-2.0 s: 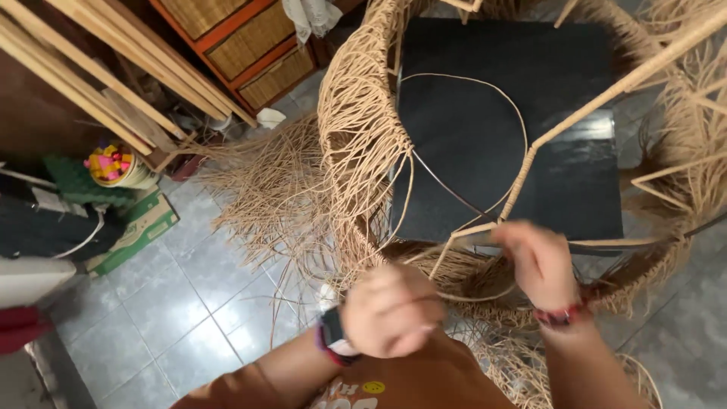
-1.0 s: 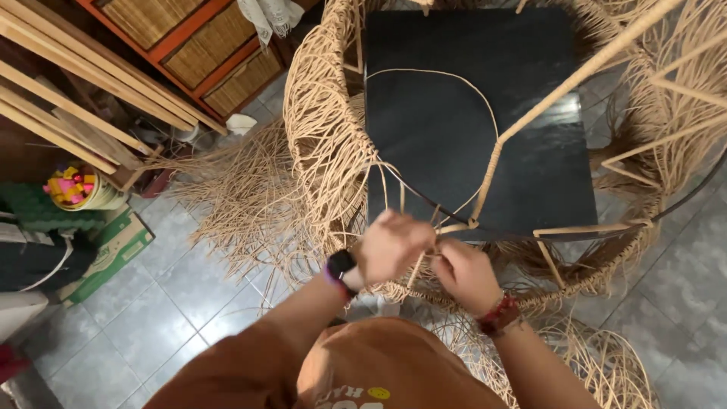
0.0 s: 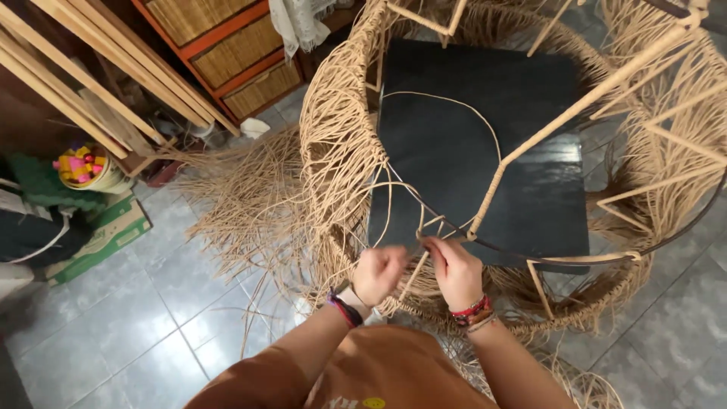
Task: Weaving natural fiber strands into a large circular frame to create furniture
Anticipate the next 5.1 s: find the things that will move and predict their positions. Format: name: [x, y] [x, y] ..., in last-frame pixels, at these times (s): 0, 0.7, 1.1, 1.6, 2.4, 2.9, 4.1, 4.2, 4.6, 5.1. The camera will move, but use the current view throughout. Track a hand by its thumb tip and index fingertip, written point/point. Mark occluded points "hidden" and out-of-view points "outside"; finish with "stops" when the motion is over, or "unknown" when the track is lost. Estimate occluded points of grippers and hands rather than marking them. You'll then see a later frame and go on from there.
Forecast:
tan fiber strand: [420, 233] [416, 233] [415, 230] [418, 237] [412, 240] [412, 234] [409, 237] [402, 239] [417, 227] [429, 201]
left hand: [403, 259]/[404, 272] [419, 289]/[425, 294] [421, 251]/[420, 254] [416, 315]/[409, 319] [410, 262]/[418, 266] [412, 262]/[422, 269] [372, 268]/[377, 274] [343, 281]/[345, 269] [414, 226]/[418, 227] [436, 159]/[436, 161]
right hand: [432, 245]/[425, 240] [421, 244]/[414, 237] [420, 240]/[415, 232] [420, 241]/[413, 232] [419, 233]/[403, 228] [426, 236]/[406, 231] [417, 235]/[399, 227] [414, 238]/[400, 226] [416, 242]/[406, 242] [423, 254]/[414, 257]

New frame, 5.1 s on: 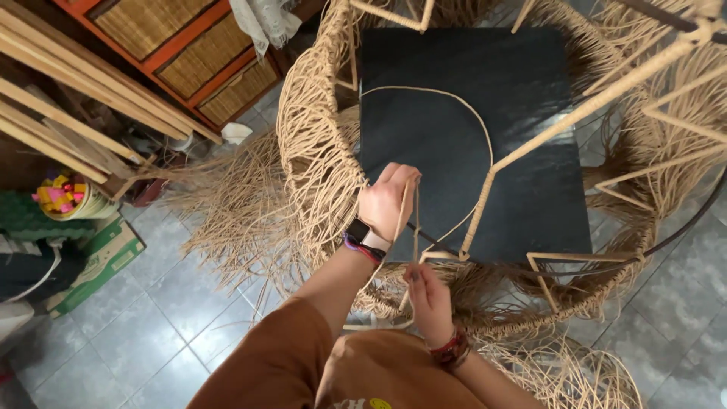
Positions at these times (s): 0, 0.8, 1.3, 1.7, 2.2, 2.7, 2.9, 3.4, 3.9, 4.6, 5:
tan fiber strand: [416, 222] [407, 243] [334, 190] hidden hidden hidden hidden hidden hidden hidden hidden
left hand: [418, 179]/[419, 179] [395, 266]/[403, 271] [324, 231]/[323, 210] [325, 274]/[329, 265] outside outside outside outside outside outside outside
right hand: [415, 276]/[406, 281] [420, 246]/[427, 232] [360, 185]/[369, 182] [399, 257]/[414, 226] outside outside outside outside outside outside outside

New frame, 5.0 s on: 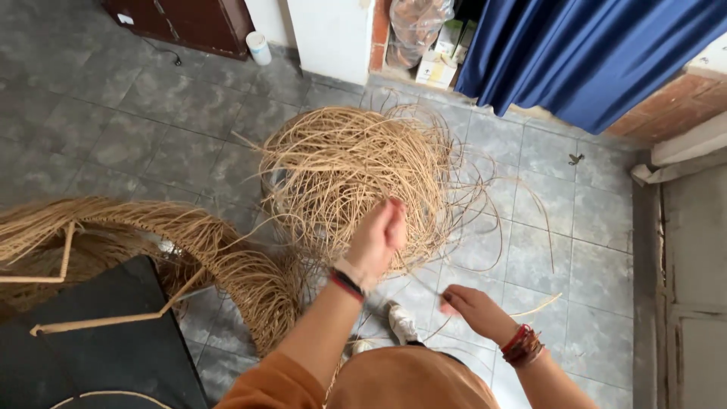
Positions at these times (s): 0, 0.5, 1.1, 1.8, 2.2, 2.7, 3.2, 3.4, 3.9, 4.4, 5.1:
tan fiber strand: [425, 285] [417, 241] [410, 199] [397, 162] [401, 181] [427, 158] [446, 214] [441, 190] [449, 209] [443, 182] [420, 156]
left hand: [392, 206]/[408, 213] [391, 196]/[401, 192] [414, 231]/[420, 223] [376, 124]/[390, 133] [413, 156]/[408, 174] [407, 123]/[424, 132] [419, 242]/[415, 249] [435, 134]/[451, 136] [424, 225]/[425, 232] [348, 82]/[363, 91] [406, 125]/[418, 131]
right hand: [447, 293]/[439, 297] [431, 259]/[427, 264] [395, 171]/[389, 185] [407, 169]/[397, 182] [417, 165]/[400, 165] [441, 170]/[424, 184] [468, 155]/[447, 159] [452, 199]/[432, 204] [464, 151]/[444, 156] [450, 210]/[436, 218] [419, 170]/[403, 176]

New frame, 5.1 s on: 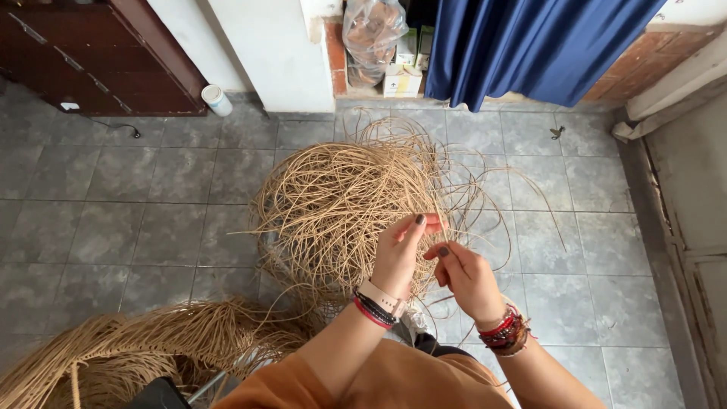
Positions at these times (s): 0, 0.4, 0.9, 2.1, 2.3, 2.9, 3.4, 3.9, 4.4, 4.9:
tan fiber strand: [444, 241] [444, 253] [517, 248] [491, 257] [462, 345] outside outside outside outside outside
left hand: [424, 218]/[437, 219] [441, 235]/[459, 235] [401, 206]/[412, 211] [424, 337]/[408, 330] [471, 376]/[451, 353] outside outside outside outside outside
right hand: [443, 250]/[427, 258] [446, 259]/[437, 285] [553, 262]/[555, 278] [532, 244]/[534, 242] [475, 342]/[455, 338] outside outside outside outside outside

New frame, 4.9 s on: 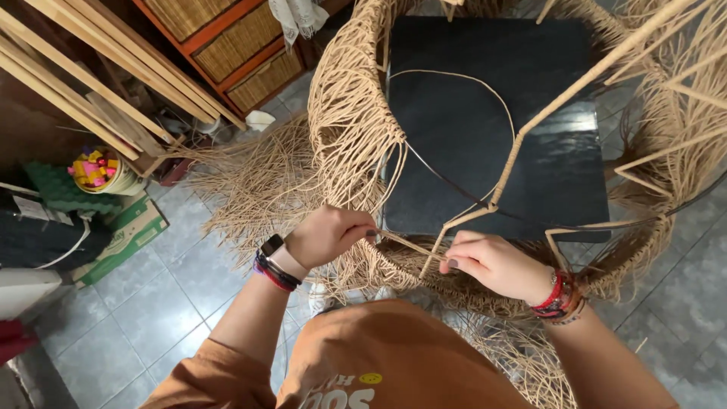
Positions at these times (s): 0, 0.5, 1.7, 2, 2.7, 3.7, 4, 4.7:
tan fiber strand: [411, 245] [412, 242] [441, 209] [449, 206] [443, 211] [433, 208] [430, 206] [422, 208]
left hand: [372, 229]/[380, 231] [372, 244]/[382, 238] [421, 244]/[426, 235] [441, 216]/[446, 213] [436, 247]/[431, 242] [432, 247]/[437, 246] [437, 226]/[438, 241] [433, 244]/[432, 260]
right hand: [453, 260]/[445, 268] [456, 257]/[455, 254] [437, 235]/[427, 220] [440, 235]/[444, 240] [447, 228]/[439, 229] [436, 215]/[431, 210] [434, 216]/[426, 209] [426, 212]/[417, 207]

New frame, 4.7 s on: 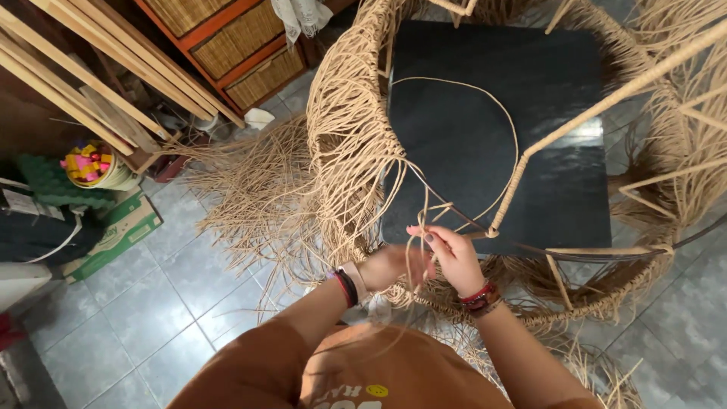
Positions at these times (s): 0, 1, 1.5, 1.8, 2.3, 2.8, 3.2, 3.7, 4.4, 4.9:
tan fiber strand: [420, 232] [419, 225] [422, 224] [420, 227] [420, 224] [429, 213] [444, 194] [445, 196] [426, 212] [349, 184]
left hand: [430, 271]/[428, 288] [406, 296]/[407, 306] [397, 292]/[397, 306] [399, 281]/[391, 292] [417, 247]/[423, 250] [425, 214]/[432, 216] [448, 166]/[448, 169] [445, 149]/[449, 149] [407, 240]/[422, 239] [296, 225]/[293, 204]
right hand: [424, 236]/[415, 230] [421, 235]/[413, 229] [432, 228]/[413, 226] [427, 230]/[410, 227] [419, 234]/[411, 227] [432, 238]/[422, 234] [438, 242]/[425, 243] [432, 254]/[421, 257] [441, 208]/[444, 204] [418, 200]/[426, 171]

